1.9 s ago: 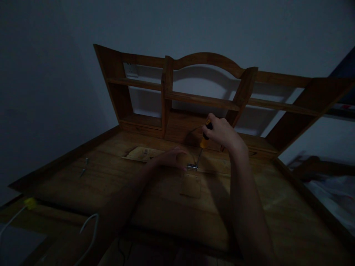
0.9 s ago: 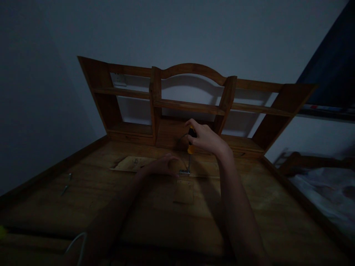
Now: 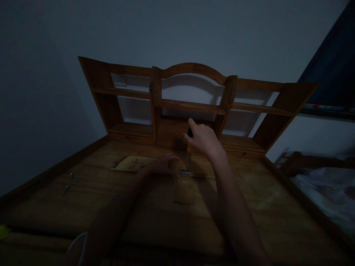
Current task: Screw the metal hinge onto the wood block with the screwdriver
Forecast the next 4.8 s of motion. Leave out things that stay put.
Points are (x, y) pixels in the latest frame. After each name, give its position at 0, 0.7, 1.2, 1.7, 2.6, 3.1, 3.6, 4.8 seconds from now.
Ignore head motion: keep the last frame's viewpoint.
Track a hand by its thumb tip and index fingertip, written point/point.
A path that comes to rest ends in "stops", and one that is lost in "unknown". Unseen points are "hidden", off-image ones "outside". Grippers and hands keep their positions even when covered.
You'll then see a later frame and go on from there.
yellow and black screwdriver: (190, 147) (190, 147) (190, 147) (190, 147) (190, 147) (191, 145) (204, 129) (214, 128)
left hand: (177, 177)/(180, 160) (177, 178)/(180, 160) (177, 177)/(180, 160) (177, 177)/(180, 160) (177, 177)/(180, 159) (176, 177)/(180, 160) (181, 175)/(185, 163) (182, 168)/(184, 161)
right hand: (187, 135)/(190, 127) (188, 136)/(188, 130) (185, 136)/(189, 129) (188, 135)/(188, 131) (185, 131)/(191, 127) (188, 130)/(194, 128) (206, 114)/(213, 115) (218, 110)/(223, 114)

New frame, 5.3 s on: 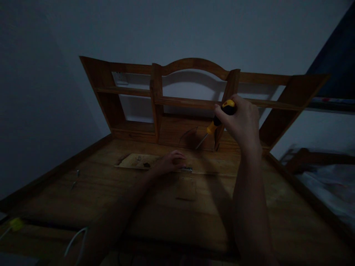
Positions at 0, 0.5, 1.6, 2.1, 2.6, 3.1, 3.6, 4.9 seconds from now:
yellow and black screwdriver: (215, 124) (221, 123) (249, 118) (291, 118) (266, 201) (249, 209) (250, 215) (250, 215)
left hand: (185, 165)/(186, 160) (176, 153)/(177, 150) unknown
right hand: (219, 106)/(224, 109) (228, 104)/(234, 109) (258, 100)/(265, 106) (308, 91)/(320, 92) (296, 214)/(289, 204) (262, 222)/(261, 209) (194, 202)/(194, 181) (186, 207)/(187, 187)

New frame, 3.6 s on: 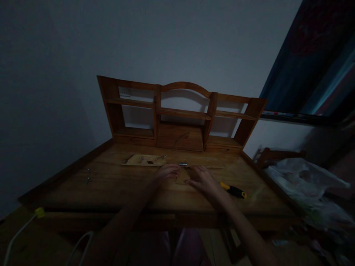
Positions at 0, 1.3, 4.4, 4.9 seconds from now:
right hand: (190, 183)/(190, 169) (185, 186)/(185, 174) (187, 171)/(193, 163) (188, 171)/(193, 164)

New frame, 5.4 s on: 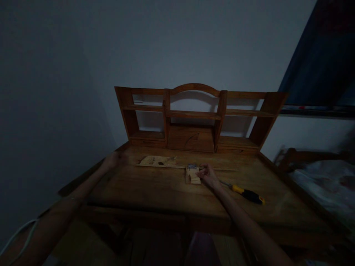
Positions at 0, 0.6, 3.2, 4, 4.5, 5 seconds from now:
yellow and black screwdriver: (240, 191) (240, 191) (240, 191) (194, 133) (197, 142) (195, 143)
left hand: (130, 155)/(127, 157) (188, 162)/(188, 161) (191, 171)/(188, 176) (186, 172)/(187, 172) (189, 172)/(188, 173) (190, 172)/(188, 173)
right hand: (197, 173)/(202, 166) (196, 173)/(201, 167) (242, 191)/(243, 176) (198, 133)/(199, 126) (196, 140)/(200, 134) (194, 141)/(197, 136)

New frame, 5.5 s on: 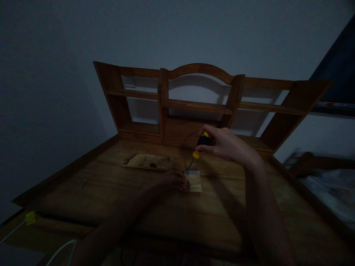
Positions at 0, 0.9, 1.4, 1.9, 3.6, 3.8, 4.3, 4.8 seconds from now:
yellow and black screwdriver: (199, 150) (196, 151) (193, 151) stops
right hand: (199, 149)/(201, 139) (196, 143)/(196, 139) (190, 140)/(193, 137) (186, 144)/(191, 138) (189, 143)/(191, 137) (189, 141)/(193, 137) (190, 144)/(191, 138) (192, 142)/(194, 137)

